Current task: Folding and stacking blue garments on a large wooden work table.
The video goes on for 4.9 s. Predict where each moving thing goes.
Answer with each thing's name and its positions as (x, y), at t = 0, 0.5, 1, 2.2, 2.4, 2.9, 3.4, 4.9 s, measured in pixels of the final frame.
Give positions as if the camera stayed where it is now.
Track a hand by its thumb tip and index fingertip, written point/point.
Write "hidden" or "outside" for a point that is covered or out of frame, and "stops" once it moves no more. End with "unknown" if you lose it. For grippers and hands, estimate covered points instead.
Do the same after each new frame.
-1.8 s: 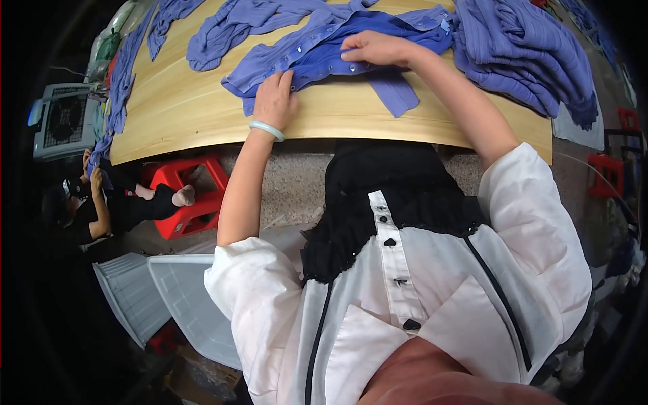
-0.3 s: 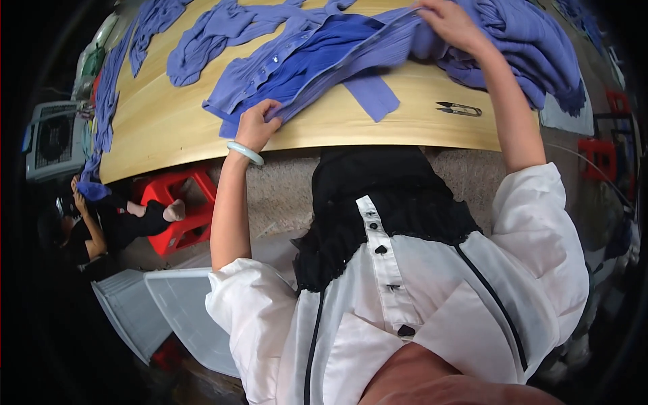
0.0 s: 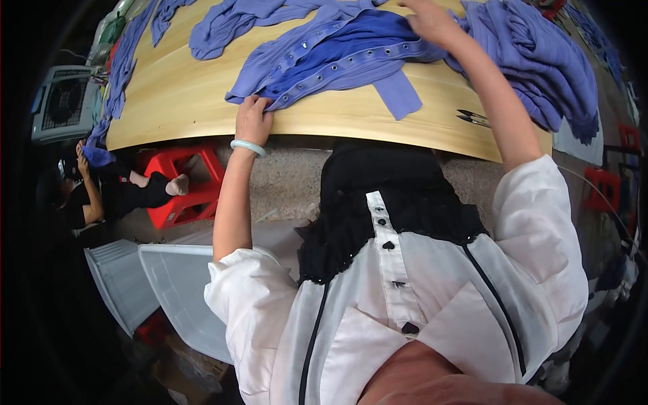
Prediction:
blue ribbed cardigan with metal fasteners: (332, 56) (320, 71) (331, 68) (329, 74) (329, 72) (331, 74) (331, 74) (341, 72)
left hand: (269, 109)/(269, 99) (274, 134)/(270, 131) (265, 110)/(263, 121) (272, 125)/(275, 124) (270, 126)/(273, 126) (269, 129)/(271, 133) (264, 138)/(268, 138) (279, 117)/(278, 112)
right hand: (413, 15)/(410, 10) (364, 35)/(360, 27) (293, 141)/(290, 132) (284, 128)/(282, 121) (282, 126)/(280, 118) (280, 131)/(281, 121) (296, 129)/(296, 119) (289, 120)/(288, 114)

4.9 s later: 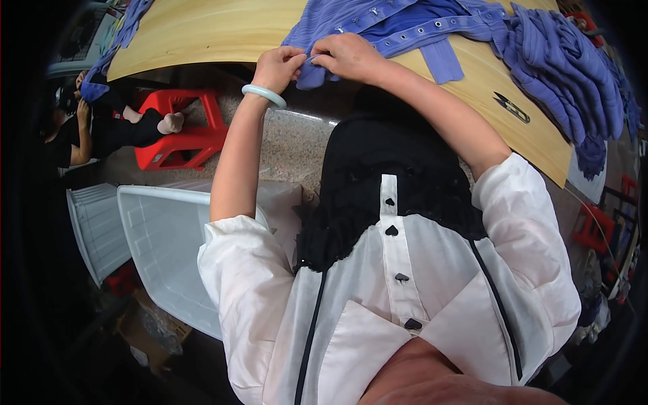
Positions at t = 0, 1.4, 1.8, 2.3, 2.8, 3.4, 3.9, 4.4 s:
left hand: (304, 56)/(304, 53) (303, 58)/(299, 59) (319, 57)/(311, 49) (318, 50)/(313, 46) (315, 47)/(316, 51) (335, 38)/(326, 38) (335, 37)/(330, 37) (324, 46)/(324, 51)
right hand: (317, 59)/(316, 54) (342, 63)/(345, 56) (336, 59)/(337, 52) (330, 49)/(331, 43) (331, 56)/(335, 48) (350, 52)/(350, 46) (346, 39)/(349, 34) (356, 53)/(360, 44)

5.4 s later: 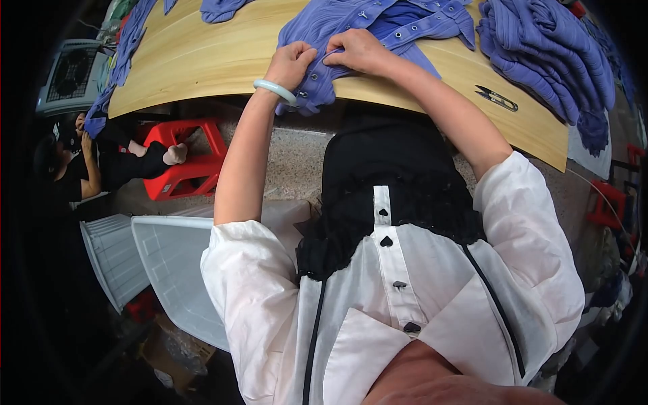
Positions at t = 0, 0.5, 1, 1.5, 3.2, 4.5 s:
left hand: (317, 53)/(314, 56) (319, 51)/(318, 56) (321, 54)/(316, 60) (318, 56)/(314, 64) (333, 46)/(326, 44) (344, 37)/(338, 33)
right hand: (327, 60)/(331, 52) (328, 65)/(331, 56) (330, 67)/(331, 57) (332, 67)/(333, 59) (343, 51)/(344, 43) (356, 43)/(356, 36)

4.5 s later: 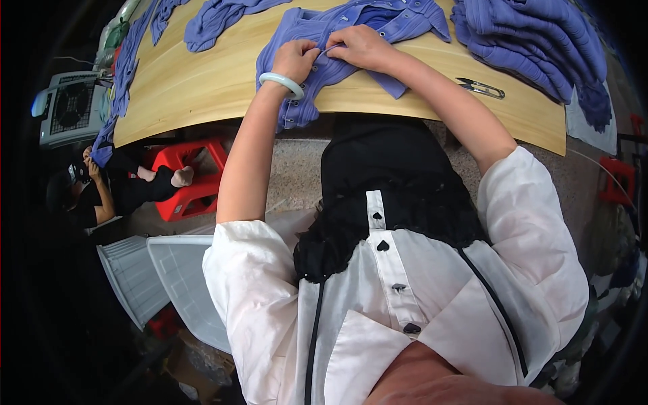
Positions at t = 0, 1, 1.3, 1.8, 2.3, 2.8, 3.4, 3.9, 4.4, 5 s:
blue ribbed cardigan with metal fasteners: (332, 38) (331, 40) (329, 47) (319, 50) (320, 50) (320, 50) (324, 52) (326, 52) (325, 52) (331, 51)
left hand: (319, 50)/(314, 46) (324, 64)/(307, 61) (291, 83)/(283, 75) (303, 51)/(296, 46) (309, 52)/(304, 51) (309, 55)/(307, 58) (321, 40)/(313, 38) (324, 39)/(319, 41) (324, 40)/(319, 42) (326, 46)/(320, 47)
right hand: (331, 54)/(331, 47) (345, 59)/(347, 48) (336, 65)/(337, 58) (321, 62)/(321, 55) (319, 55)/(319, 49) (326, 63)/(328, 56) (337, 49)/(337, 42) (334, 45)/(333, 39) (333, 51)/(336, 45) (364, 56)/(365, 51)

